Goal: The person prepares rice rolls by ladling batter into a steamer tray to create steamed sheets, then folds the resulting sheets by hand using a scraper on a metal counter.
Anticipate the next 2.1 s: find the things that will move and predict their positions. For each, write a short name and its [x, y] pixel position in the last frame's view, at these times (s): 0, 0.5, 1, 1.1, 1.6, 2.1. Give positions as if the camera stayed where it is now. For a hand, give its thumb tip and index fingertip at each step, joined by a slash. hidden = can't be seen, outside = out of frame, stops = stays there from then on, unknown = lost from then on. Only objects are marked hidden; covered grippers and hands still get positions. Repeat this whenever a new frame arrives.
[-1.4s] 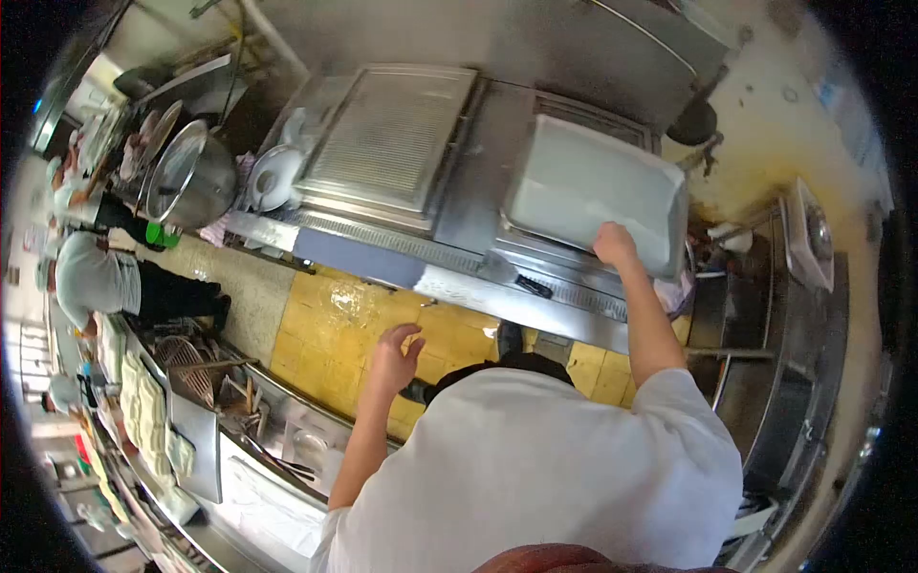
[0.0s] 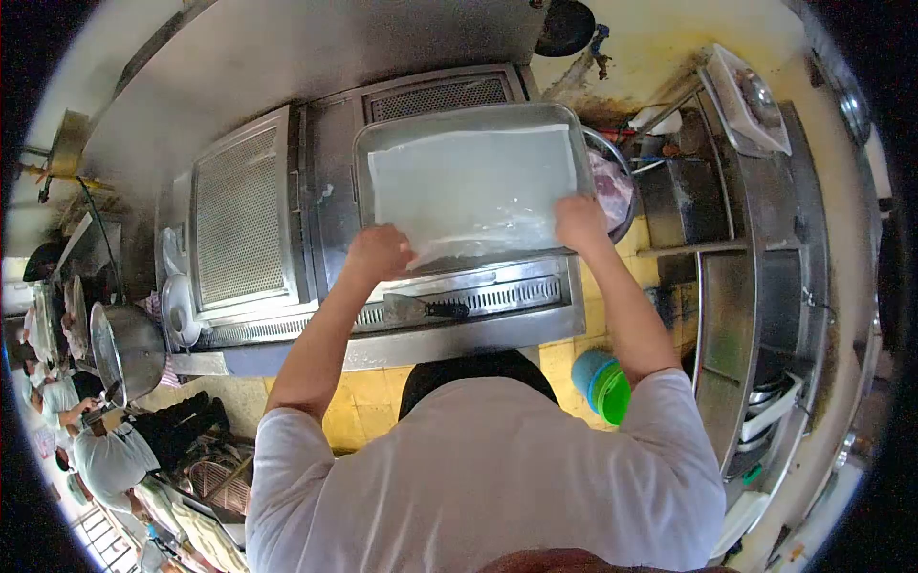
white steamed rice sheet: [473, 193] [473, 203] [478, 204] [477, 203] [491, 187] [261, 266]
left hand: [415, 244]/[403, 236] [410, 159]/[404, 159] [374, 172]/[371, 169] [367, 174]/[363, 170] [263, 169]/[269, 169] [34, 310]/[49, 286]
right hand: [564, 204]/[567, 200] [539, 137]/[537, 131] [577, 152]/[574, 148] [586, 153]/[582, 147] [672, 102]/[662, 88] [748, 21]/outside

